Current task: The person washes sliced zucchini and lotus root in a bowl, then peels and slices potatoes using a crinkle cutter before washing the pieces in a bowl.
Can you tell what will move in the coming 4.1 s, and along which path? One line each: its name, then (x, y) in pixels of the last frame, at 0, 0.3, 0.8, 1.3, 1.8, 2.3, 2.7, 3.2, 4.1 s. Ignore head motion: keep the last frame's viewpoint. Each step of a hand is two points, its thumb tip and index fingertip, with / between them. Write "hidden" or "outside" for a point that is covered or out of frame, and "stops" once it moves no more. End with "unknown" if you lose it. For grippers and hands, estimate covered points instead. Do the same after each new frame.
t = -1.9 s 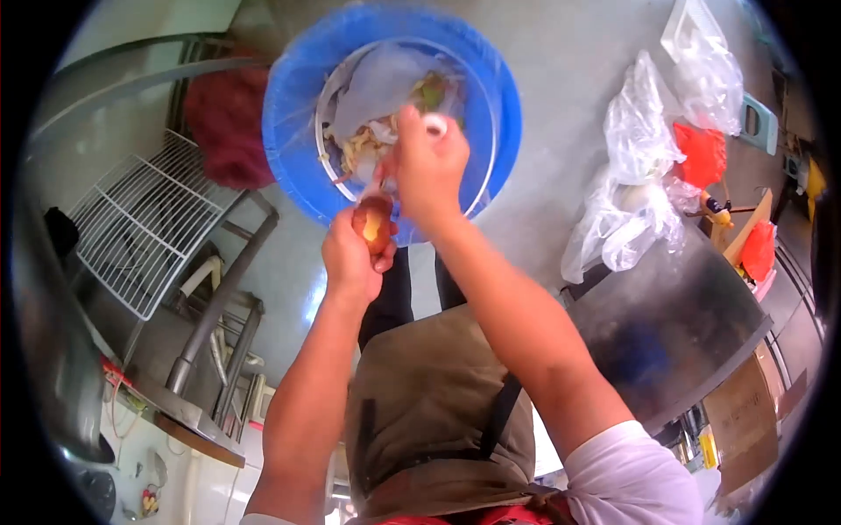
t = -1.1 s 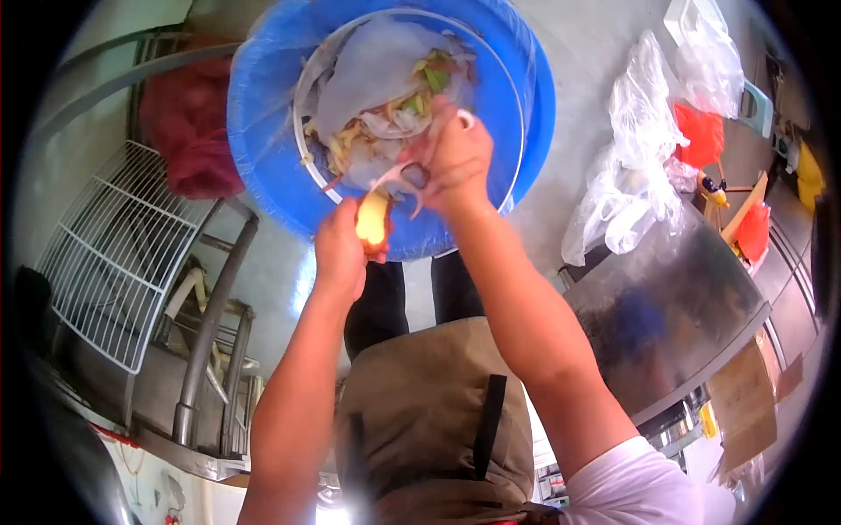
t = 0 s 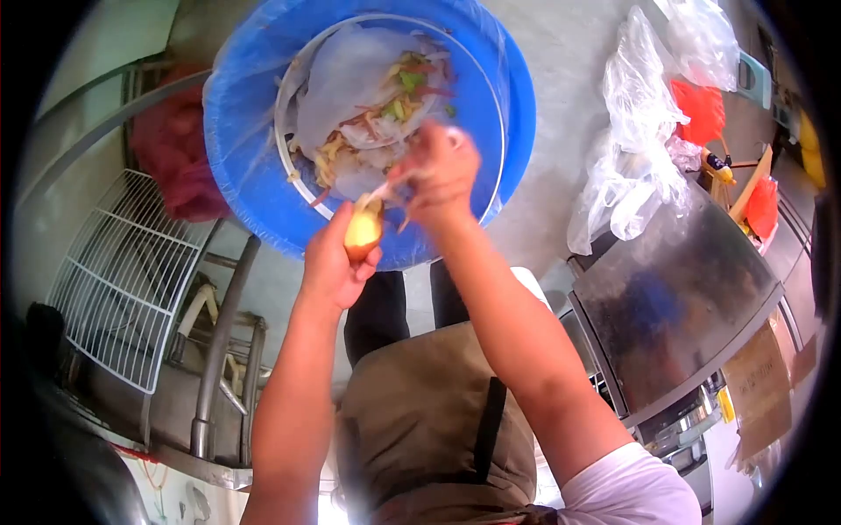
potato: (363, 232) (366, 228) (355, 222) (364, 231) (369, 237) (373, 250) (357, 235) (374, 246) (369, 251)
pink vegetable peeler: (410, 177) (419, 169) (393, 207) (413, 190) (423, 184) (431, 174) (411, 203) (405, 213) (400, 206)
left hand: (341, 204)/(370, 214) (346, 209)/(372, 221) (329, 210)/(352, 206) (347, 216)/(365, 215) (354, 226)/(371, 223) (359, 224)/(383, 239) (339, 215)/(367, 225) (353, 219)/(378, 228) (347, 224)/(374, 222)
right hand: (427, 121)/(425, 147) (437, 119)/(431, 139) (413, 142)/(412, 166) (435, 131)/(431, 151) (448, 123)/(447, 148) (451, 120)/(448, 140) (431, 139)/(432, 167) (420, 151)/(419, 173) (422, 144)/(421, 166)

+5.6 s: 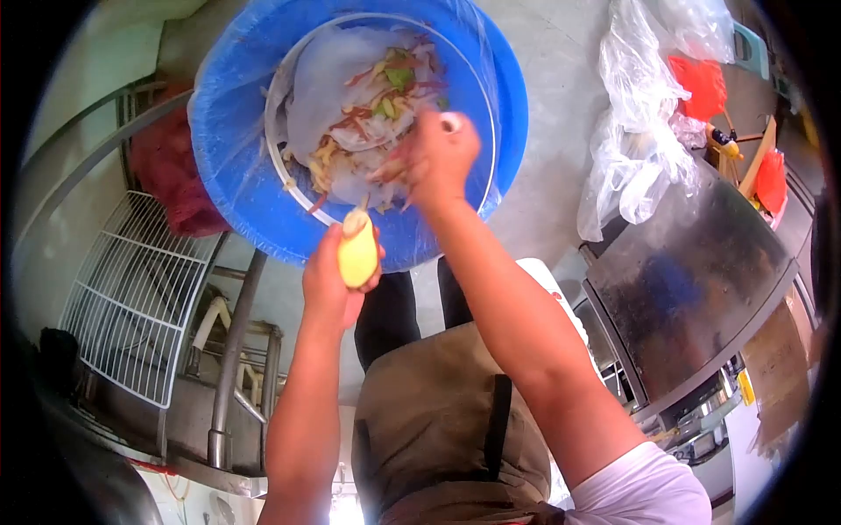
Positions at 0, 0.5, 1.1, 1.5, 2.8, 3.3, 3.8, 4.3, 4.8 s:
potato: (357, 251) (358, 246) (364, 247) (361, 255) hidden hidden hidden (351, 210) (357, 228)
pink vegetable peeler: (409, 160) (409, 181) (392, 199) (413, 165) (456, 210) (478, 193) (471, 196) (441, 176) (410, 156)
left hand: (333, 223)/(366, 226) (336, 223)/(369, 224) (343, 222)/(362, 214) (341, 228)/(364, 216) (377, 189)/(369, 182) (398, 149)/(377, 139) (409, 149)/(392, 144) (366, 211)/(353, 190) (373, 239)/(367, 221)
right hand: (421, 107)/(422, 132) (430, 113)/(430, 137) (408, 121)/(410, 147) (432, 104)/(428, 121) (476, 141)/(479, 164) (504, 133)/(502, 156) (478, 137)/(477, 150) (455, 110)/(452, 128) (421, 90)/(421, 117)

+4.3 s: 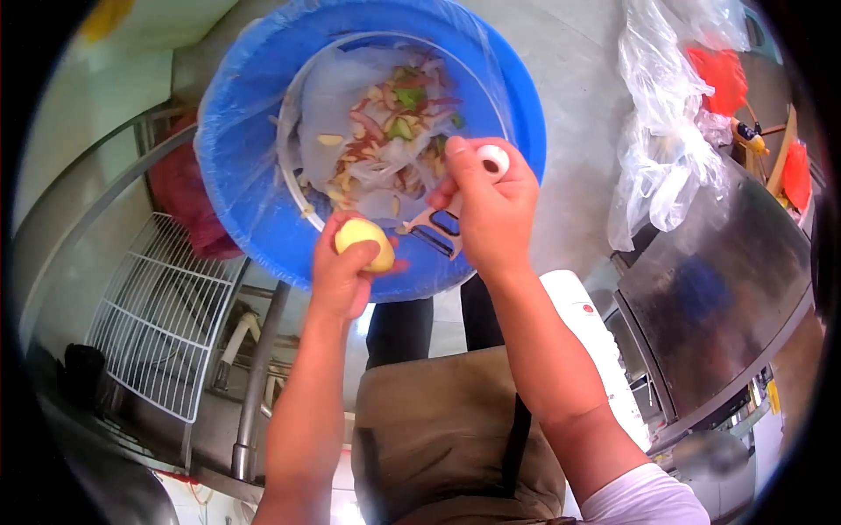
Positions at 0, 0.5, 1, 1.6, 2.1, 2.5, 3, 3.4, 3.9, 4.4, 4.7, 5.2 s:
potato: (364, 244) (373, 259) (372, 271) (371, 263) (362, 260) (353, 267) (346, 240) (351, 257) (373, 265) (378, 273) (371, 273) (365, 275)
pink vegetable peeler: (449, 213) (419, 187) (422, 190) (411, 205) (411, 198) (425, 192) (393, 249) (404, 213) (399, 247) (428, 206) (423, 210) (416, 217)
left hand: (378, 245)/(365, 222) (389, 271)/(383, 251) (387, 274)/(382, 251) (384, 280)/(373, 251) (374, 259)/(348, 239) (382, 262)/(347, 252) (352, 239)/(332, 213) (337, 228)/(358, 233) (353, 240)/(370, 242) (364, 248)/(384, 244) (360, 252)/(379, 244) (352, 248)/(369, 246)
right hand: (460, 139)/(459, 158) (425, 115)/(428, 144) (434, 114)/(440, 142) (415, 124)/(418, 152) (425, 125)/(426, 150) (444, 131)/(440, 151) (359, 192)/(358, 201) (394, 170)/(397, 189) (413, 152)/(409, 193) (458, 126)/(449, 155) (461, 134)/(453, 164) (449, 140)/(442, 167)

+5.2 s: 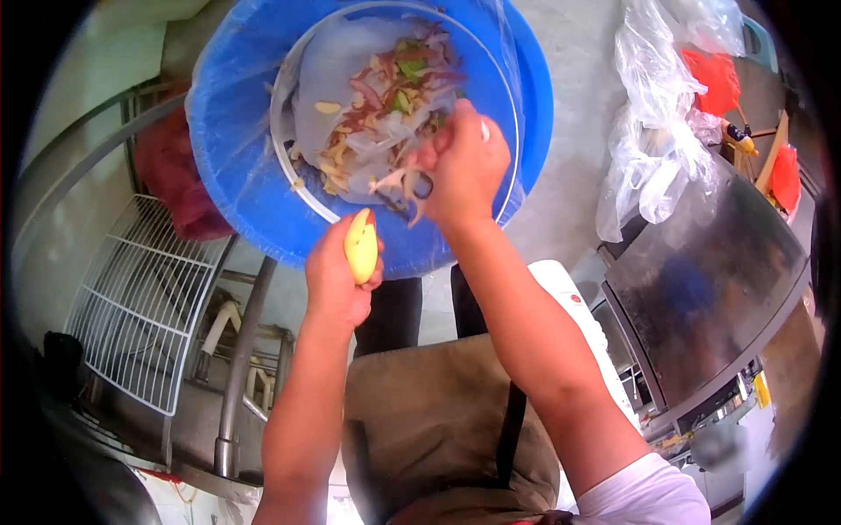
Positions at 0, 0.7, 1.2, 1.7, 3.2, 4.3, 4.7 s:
potato: (361, 247) (371, 259) (361, 261) (360, 263) outside (243, 520) (186, 446)
pink vegetable peeler: (423, 180) (436, 179) (419, 197) (415, 199) outside (197, 405) (199, 453)
pale bowl of potato pieces: hidden hidden hidden hidden outside (182, 411) (191, 449)
left hand: (348, 217)/(366, 216) (356, 228)/(379, 232) (345, 235)/(365, 235) (344, 236)/(356, 236) outside (240, 520)/(237, 512) (179, 446)/(179, 440)
right hand: (462, 101)/(452, 129) (470, 106)/(456, 134) (451, 104)/(444, 134) (434, 112)/(431, 135) outside (185, 402)/(187, 399) (181, 440)/(179, 433)

